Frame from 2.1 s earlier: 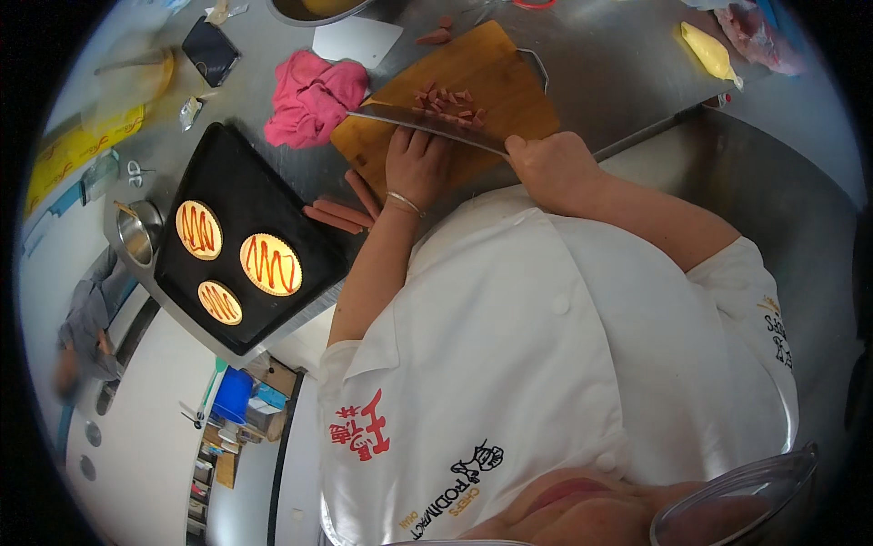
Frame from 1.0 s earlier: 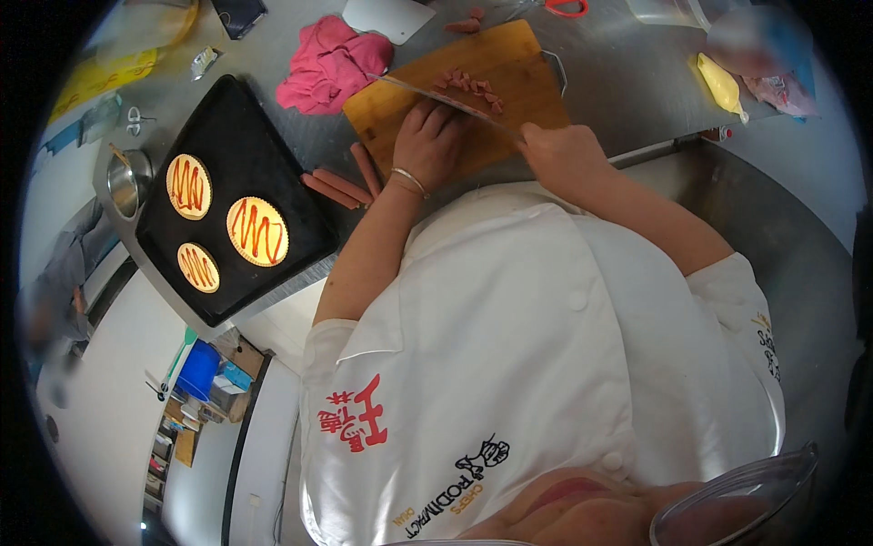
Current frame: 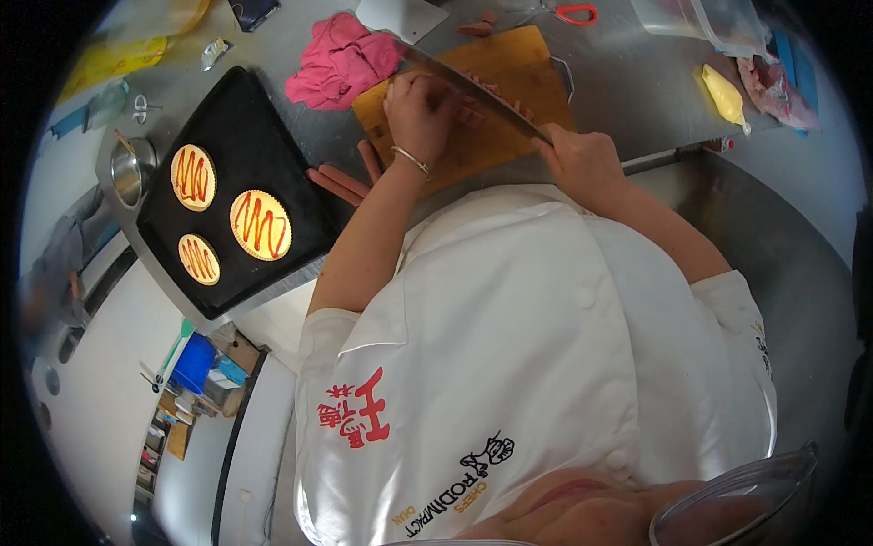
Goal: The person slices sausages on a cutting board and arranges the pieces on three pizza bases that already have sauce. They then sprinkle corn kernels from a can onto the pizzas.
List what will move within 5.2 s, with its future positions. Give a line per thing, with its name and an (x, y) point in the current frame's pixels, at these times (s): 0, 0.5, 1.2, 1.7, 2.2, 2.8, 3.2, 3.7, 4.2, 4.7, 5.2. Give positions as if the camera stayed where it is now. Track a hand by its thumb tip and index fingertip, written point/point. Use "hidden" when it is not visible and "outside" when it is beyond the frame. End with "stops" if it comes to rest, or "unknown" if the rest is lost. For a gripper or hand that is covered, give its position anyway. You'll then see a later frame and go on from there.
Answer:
steel cleaver: (477, 93) (486, 78) (492, 79) (500, 76) (490, 87) (479, 111) (475, 113) (464, 118) (471, 103) (464, 114) (467, 104)
left hand: (450, 97)/(441, 83) (443, 89)/(437, 76) (413, 81)/(406, 75) (420, 78)/(419, 69) (435, 109)/(433, 104) (436, 124)/(447, 111) (453, 136)/(465, 118) (451, 133)/(459, 118) (456, 133)/(467, 119) (454, 132)/(458, 122) (454, 133)/(459, 118)
right hand: (533, 146)/(549, 146) (542, 137)/(551, 135) (550, 143)/(560, 144) (555, 142)/(565, 144) (547, 150)/(561, 153) (536, 156)/(552, 157) (536, 158)/(553, 161) (531, 167)/(541, 167) (521, 147)/(534, 146) (524, 158)/(539, 157) (519, 148)/(535, 148)

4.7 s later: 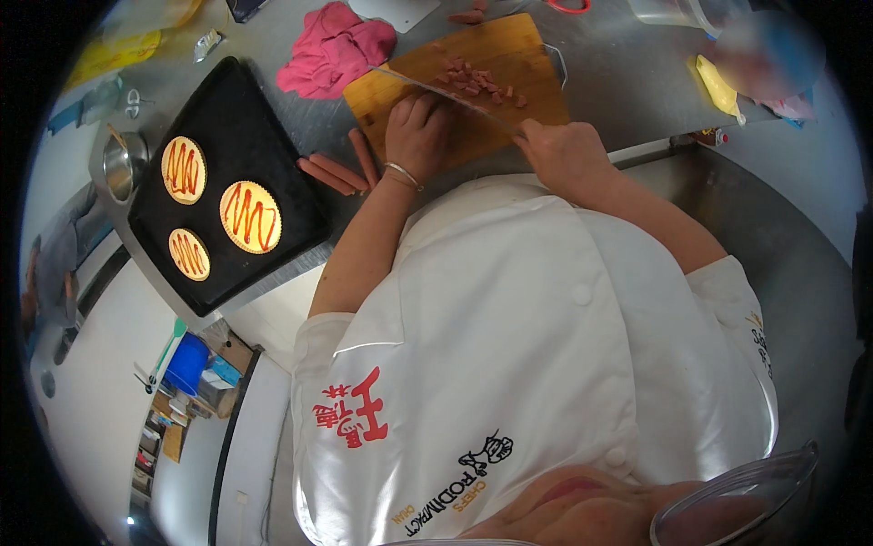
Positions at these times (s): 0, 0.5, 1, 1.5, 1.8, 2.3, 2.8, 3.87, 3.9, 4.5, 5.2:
steel cleaver: (456, 100) (459, 90) (452, 98) (470, 83) (484, 79) (507, 90) (535, 127) (522, 143) (524, 146) (623, 67) (644, 74)
handful of diced sausage: (480, 82) (480, 82) (480, 82) (480, 82) (480, 82) (480, 82) (501, 74) (498, 88) (496, 90) (471, 86) (477, 89)
handful of chopped sausage: hidden hidden hidden hidden (457, 103) (456, 77) (456, 77) hidden hidden (455, 85) (469, 94)
left hand: (446, 120)/(450, 110) (445, 120)/(451, 104) (442, 123)/(451, 107) (441, 123)/(448, 107) (448, 115)/(452, 106) (434, 121)/(433, 113) (442, 26)/(428, 18) (505, 82)/(510, 44) (499, 76)/(502, 37) (454, 101)/(449, 64) (480, 111)/(476, 69)
right hand: (518, 143)/(532, 143) (512, 133)/(528, 134) (513, 143)/(530, 142) (516, 134)/(529, 132) (530, 136)/(540, 134) (551, 137)/(548, 119) (607, 140)/(598, 120) (574, 138)/(553, 125) (576, 141)/(555, 129) (641, 99)/(652, 79) (487, 94)/(462, 56)

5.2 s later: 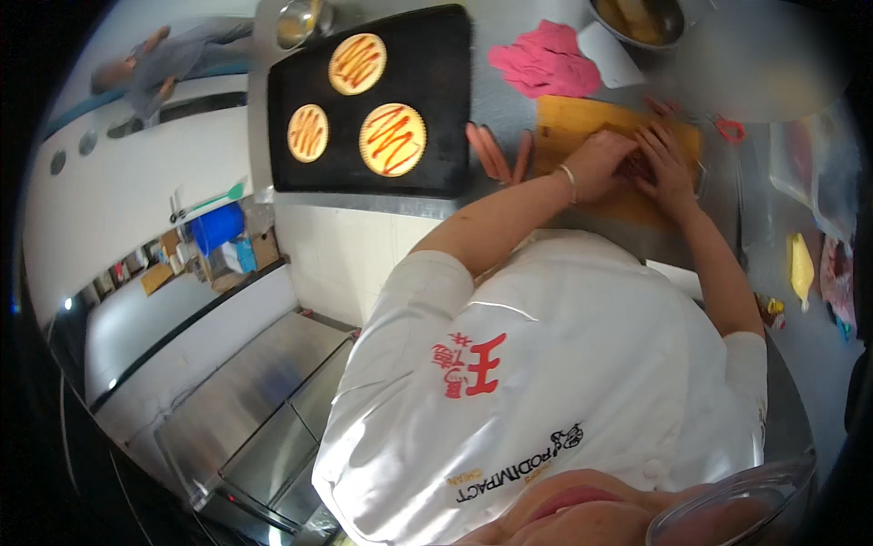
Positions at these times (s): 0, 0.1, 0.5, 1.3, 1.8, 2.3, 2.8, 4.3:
handful of diced sausage: (632, 164) (633, 165) (629, 161) (638, 166) (646, 170) (652, 165) (678, 164) (681, 177)
handful of chopped sausage: (623, 164) (624, 164) (616, 155) (615, 161) (616, 154) (617, 147) (579, 145) (578, 150)
left hand: (623, 182)/(639, 148) (621, 180)/(637, 146) (604, 172)/(614, 131) (618, 173)/(622, 158) (619, 164)/(620, 158) (622, 152)/(620, 145) (586, 123)/(593, 133) (590, 155)/(589, 153)
right hand: (633, 173)/(634, 132) (634, 177)/(634, 140) (631, 179)/(645, 137) (633, 171)/(638, 163) (641, 162)/(640, 151) (641, 156)/(652, 159) (679, 141)/(675, 154) (673, 182)/(672, 173)

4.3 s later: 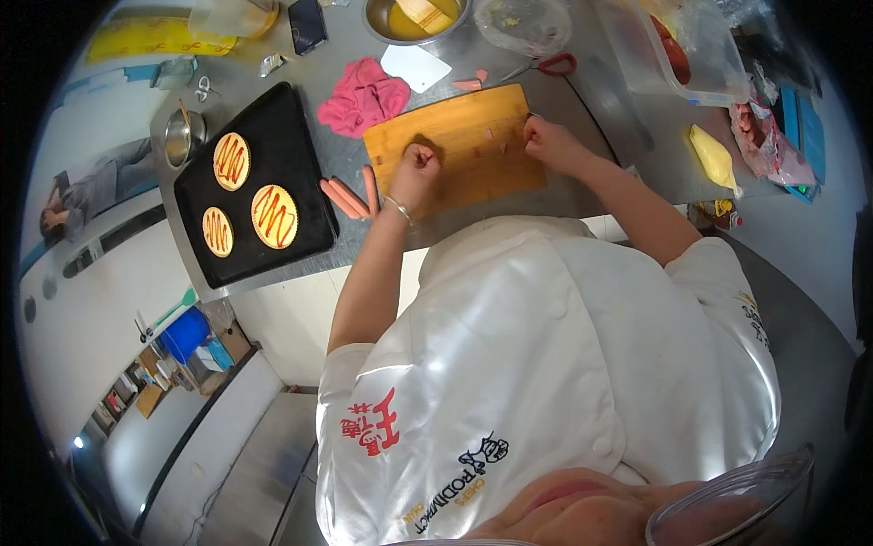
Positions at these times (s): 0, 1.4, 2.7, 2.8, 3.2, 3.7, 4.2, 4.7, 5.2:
handful of diced sausage: (533, 136) (527, 145) (226, 225) (225, 214) (240, 216) (222, 207) (230, 197) (235, 193) (243, 197)
handful of chopped sausage: (423, 158) (450, 131) (208, 284) (206, 283) (202, 272) stops
left hand: (436, 158)/(437, 156) (460, 128)/(465, 128) (202, 272)/(203, 269) (201, 272)/(201, 269) (198, 261)/(198, 259) stops
right hand: (528, 145)/(526, 137) (512, 139)/(518, 142) (226, 233)/(228, 230) (227, 224)/(228, 221) (237, 219)/(238, 216) (219, 208)/(220, 206) (225, 203)/(231, 196) (228, 198)/(238, 191) (235, 198)/(245, 192)

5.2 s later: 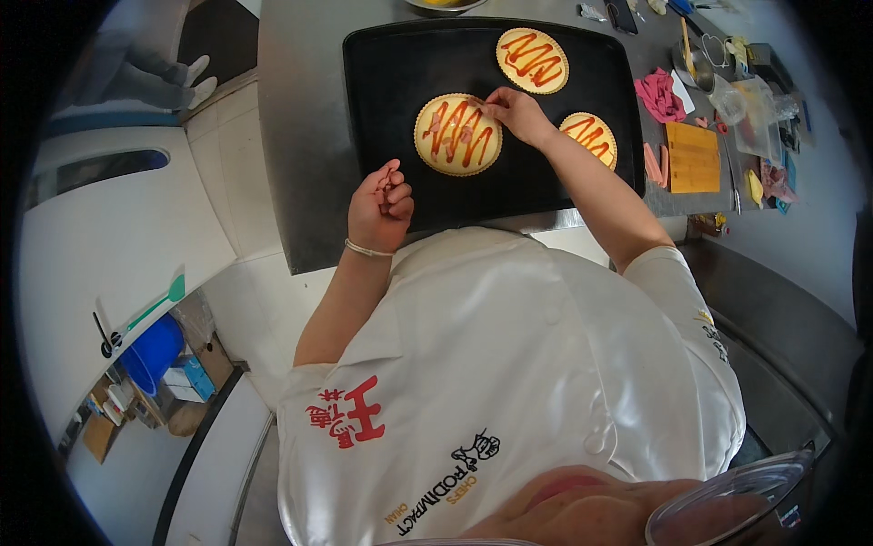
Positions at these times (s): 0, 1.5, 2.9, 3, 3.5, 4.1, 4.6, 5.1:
handful of diced sausage: (491, 109) (488, 126) (487, 111) (494, 103) (476, 99) (456, 110) (464, 131) (464, 131)
right hand: (483, 104)/(487, 106) (481, 127)/(479, 123) (478, 109)/(478, 107) (488, 99)/(487, 98) (462, 91)/(454, 89) (446, 111)/(445, 106) (535, 59)/(521, 51) (535, 57)/(514, 38)

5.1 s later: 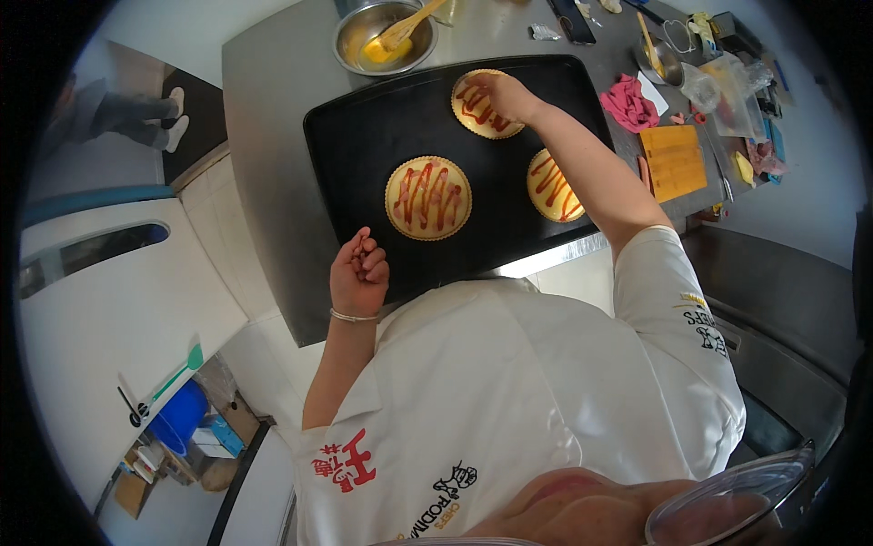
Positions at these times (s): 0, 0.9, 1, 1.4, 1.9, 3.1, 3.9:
handful of chopped sausage: (362, 257) (362, 240) (361, 227) (437, 208) (520, 80) (513, 79) (502, 84)
left hand: (358, 234)/(363, 229) (352, 216)/(362, 214) (345, 200)/(359, 202) (420, 164)/(427, 171) (347, 204)/(359, 212) (343, 219)/(353, 225) (347, 218)/(356, 227)
right hand: (492, 98)/(467, 82) (541, 75)/(533, 70) (503, 108)/(494, 110) (416, 189)/(408, 189) (506, 72)/(503, 77) (501, 57)/(496, 68) (490, 78)/(495, 86)

